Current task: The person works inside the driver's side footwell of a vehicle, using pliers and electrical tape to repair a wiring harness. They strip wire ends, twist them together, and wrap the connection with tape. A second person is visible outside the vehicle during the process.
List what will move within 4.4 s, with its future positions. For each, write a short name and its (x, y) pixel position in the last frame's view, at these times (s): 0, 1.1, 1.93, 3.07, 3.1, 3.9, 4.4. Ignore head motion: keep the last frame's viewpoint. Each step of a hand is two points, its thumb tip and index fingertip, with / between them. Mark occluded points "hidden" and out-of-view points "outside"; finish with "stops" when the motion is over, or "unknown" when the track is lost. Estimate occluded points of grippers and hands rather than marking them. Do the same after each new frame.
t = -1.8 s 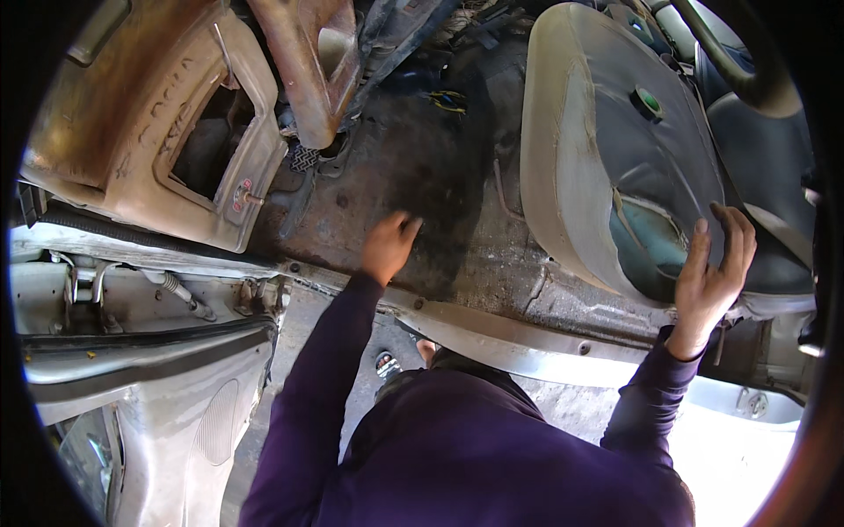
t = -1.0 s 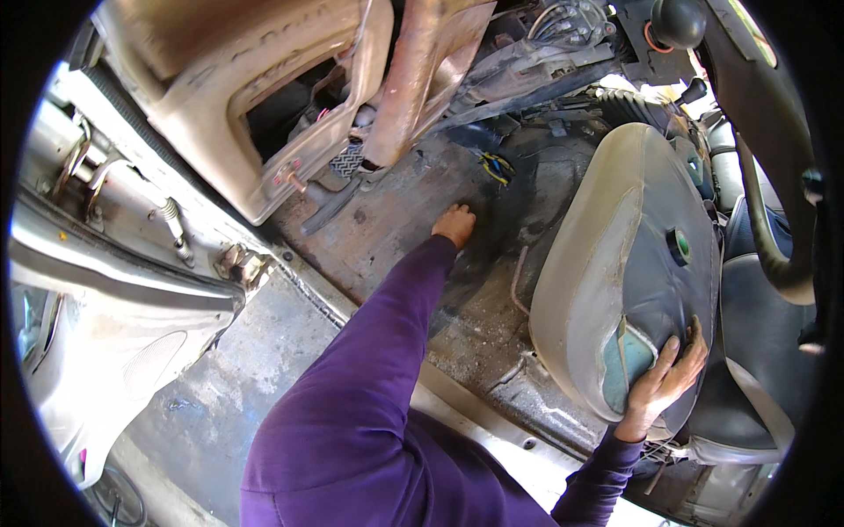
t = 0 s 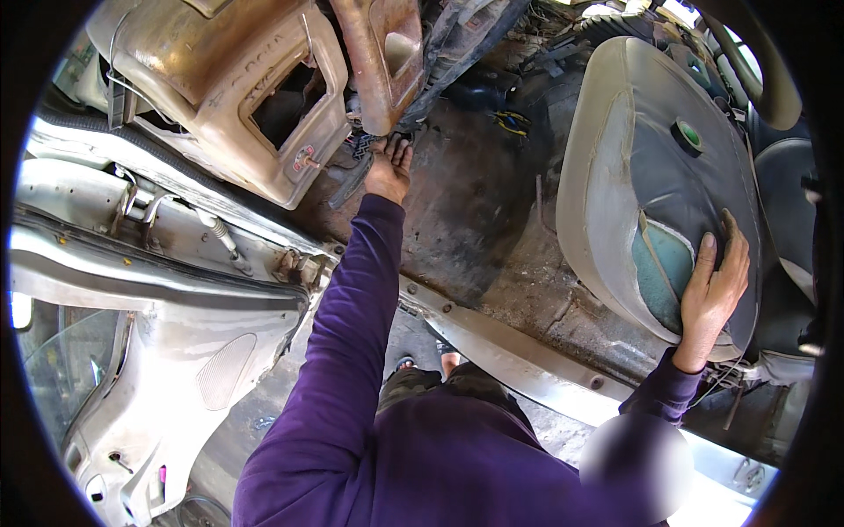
yellow-handled needle-nose pliers: (509, 121) (509, 121) (509, 121) (509, 121) (509, 121) (497, 136) (445, 196)
left hand: (375, 140)/(384, 136) (374, 153)/(385, 153) (367, 153)/(375, 155) (364, 157)/(376, 151) (367, 160)/(379, 154) (365, 164)/(373, 167) (417, 196)/(423, 197)
right hand: (712, 234)/(728, 212) (409, 173)/(410, 169) (399, 145)/(393, 149) (470, 162)/(481, 153) (473, 157)/(485, 150) (488, 156)/(499, 155) (454, 224)/(458, 223)

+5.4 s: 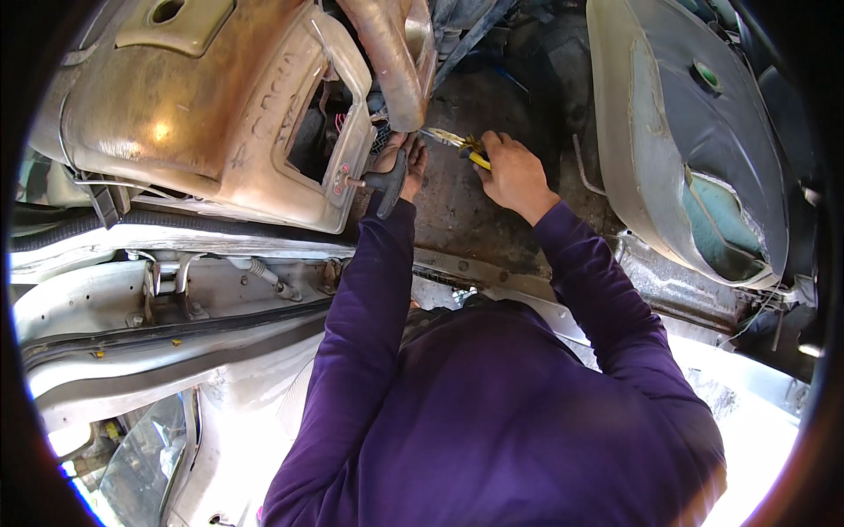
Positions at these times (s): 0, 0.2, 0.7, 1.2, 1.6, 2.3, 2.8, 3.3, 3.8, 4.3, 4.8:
yellow-handled needle-nose pliers: (464, 146) (462, 144) (448, 148) (426, 149) (437, 157) (471, 223) (475, 218) (500, 201) (493, 196) stops
black electrical tape roll with green core: (705, 76) (705, 76) (705, 76) (705, 76) (705, 76) (705, 76) (705, 76) (705, 76) (701, 72) (596, 230) (504, 262)
left hand: (394, 130)/(405, 131) (389, 140)/(397, 138) (400, 158)/(397, 159) (404, 159)/(408, 159) (405, 178)/(398, 182) (369, 122)/(362, 109) (349, 113)/(343, 100) (331, 123)/(326, 111) (349, 130)/(343, 116) (485, 279)/(486, 239) (505, 274)/(500, 234)
right hand: (484, 170)/(490, 147) (479, 165)/(481, 147) (468, 163)/(468, 155) (438, 158)/(438, 148) (451, 172)/(455, 165) (475, 247)/(482, 248) (486, 243)/(490, 236) (499, 253)/(500, 230) (696, 81)/(701, 63) (606, 251)/(612, 223) (514, 276)/(510, 269)

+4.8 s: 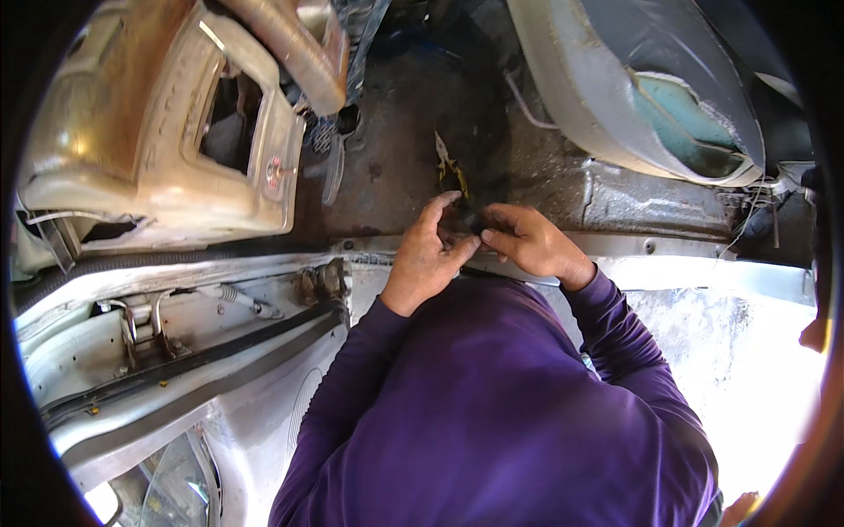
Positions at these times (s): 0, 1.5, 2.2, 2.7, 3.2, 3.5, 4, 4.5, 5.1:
black electrical tape roll with green core: (472, 224) (454, 297) (463, 288) (476, 275) (490, 247) (491, 237) (527, 256) (713, 80) (689, 67)
left hand: (475, 235)/(460, 197) (445, 310)/(446, 291) (455, 292)/(456, 282) (459, 279)/(464, 271) (469, 252)/(465, 236) (469, 250)/(461, 241) (484, 270)/(485, 263) (443, 124)/(443, 113) (444, 117)/(445, 115)
right hand: (485, 235)/(480, 229) (462, 310)/(462, 279) (472, 298)/(469, 281) (484, 289)/(481, 267) (498, 261)/(498, 238) (506, 262)/(494, 243) (546, 281)/(540, 249) (695, 69)/(716, 71) (672, 65)/(695, 57)

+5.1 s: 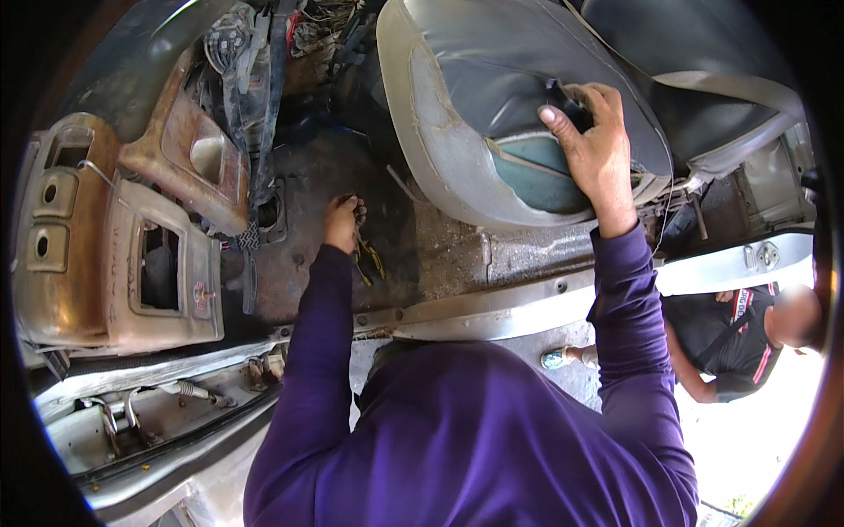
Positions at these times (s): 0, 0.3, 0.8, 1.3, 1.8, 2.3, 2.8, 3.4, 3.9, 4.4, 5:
yellow-handled needle-nose pliers: (365, 250) (365, 250) (363, 245) (391, 289) (389, 299) (378, 291) (375, 297) (378, 274) (325, 306) stops
small wire piece with connector: hidden (337, 286) (335, 320) (349, 268) (362, 273) (357, 270) (360, 268) (332, 277) (328, 278) stops
left hand: (354, 198)/(355, 197) (336, 286)/(339, 282) (334, 326)/(335, 322) (342, 274)/(341, 262) (362, 278)/(349, 249) (357, 271)/(342, 241) (354, 273)/(347, 242) (322, 279)/(330, 269) (320, 281)/(322, 272) stops
right hand: (547, 111)/(574, 91) (449, 258)/(457, 238) (369, 270)/(369, 256) (394, 310)/(394, 310) (390, 320)/(391, 314) (388, 309)/(395, 289) (385, 311)/(395, 306) (398, 293)/(402, 278) (393, 287)/(399, 261) (421, 288)/(428, 265) (410, 290)/(422, 268)

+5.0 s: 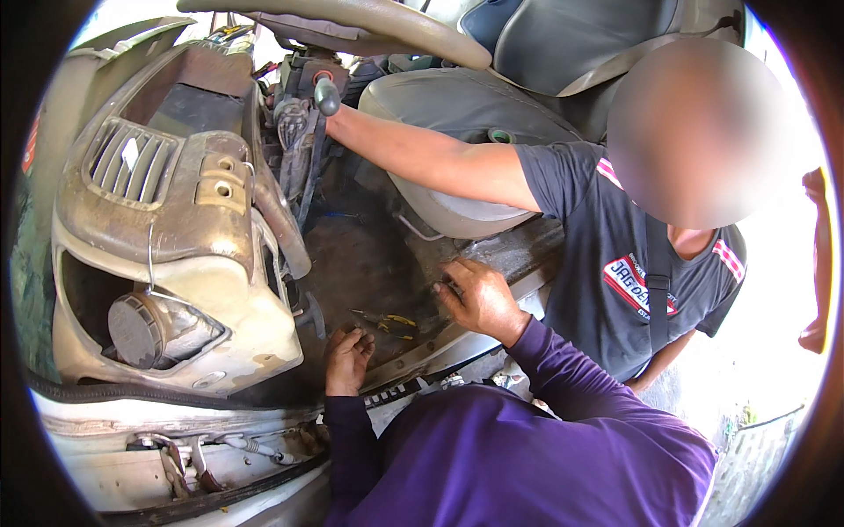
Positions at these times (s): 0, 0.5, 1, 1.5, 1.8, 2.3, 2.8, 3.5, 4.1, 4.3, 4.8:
black electrical tape roll with green core: (498, 136) (498, 136) (502, 85) (415, 289) (406, 309) (402, 308) (391, 326) (400, 318) (453, 296) (456, 293) (457, 289)
small wire piece with connector: (359, 328) (362, 327) (361, 324) (380, 314) (395, 316) (391, 312) (367, 313) (388, 327) (400, 324) (405, 320) (416, 308)
left hand: (356, 331)/(353, 326) (358, 329)/(356, 325) (361, 329)/(359, 325) (377, 320)/(375, 310) (393, 317)/(383, 297) (391, 315)/(388, 304) (366, 314)/(366, 312) (385, 329)/(384, 315) (392, 325)/(394, 316) (398, 319)/(399, 312) (410, 307)/(411, 301)
right hand: (441, 287)/(444, 270) (508, 115)/(506, 116) (502, 100)/(510, 103) (417, 302)/(419, 291) (410, 322)/(408, 309) (408, 325)/(407, 312) (395, 332)/(397, 322) (406, 328)/(401, 312) (452, 305)/(444, 294) (456, 304)/(448, 293) (458, 298)/(450, 288)

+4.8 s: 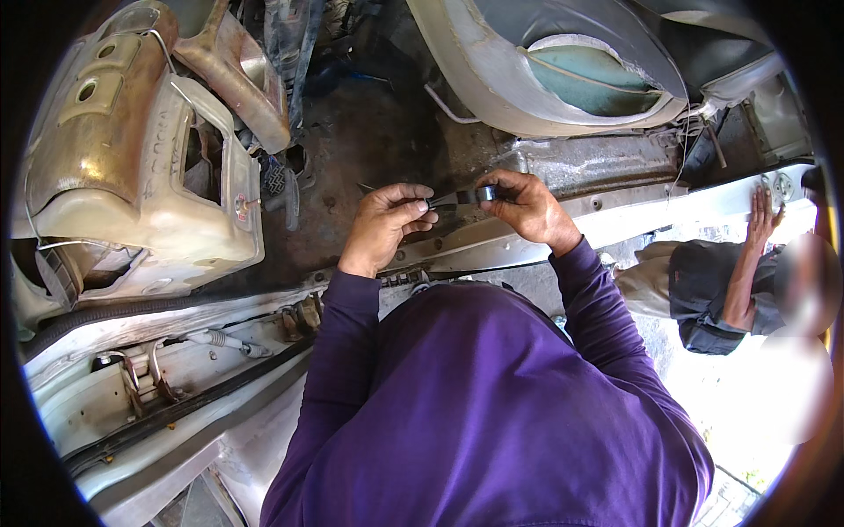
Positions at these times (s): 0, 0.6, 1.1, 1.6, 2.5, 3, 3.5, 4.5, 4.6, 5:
black electrical tape roll with green core: (487, 194) (484, 196) (462, 206) (491, 196) (488, 194) (493, 193) (488, 191) (461, 208) (457, 209) (405, 230)
small wire piece with connector: (430, 204) (443, 201) (443, 206) (426, 207) (434, 213) (434, 203) (442, 202) (400, 224) (397, 226) (382, 234)
left hand: (423, 202)/(426, 194) (435, 195)/(433, 186) (434, 203)/(430, 196) (416, 204)/(422, 197) (427, 198)/(449, 186) (427, 202)/(433, 190) (437, 202)/(438, 192) (442, 207)/(444, 201) (436, 212)/(438, 205) (377, 234)/(373, 228)
right hand: (484, 206)/(478, 191) (478, 215)/(473, 198) (461, 220)/(456, 197) (490, 210)/(483, 193) (494, 204)/(480, 184) (495, 205)/(485, 185) (489, 204)/(478, 185) (466, 221)/(460, 194) (460, 224)/(449, 192) outside

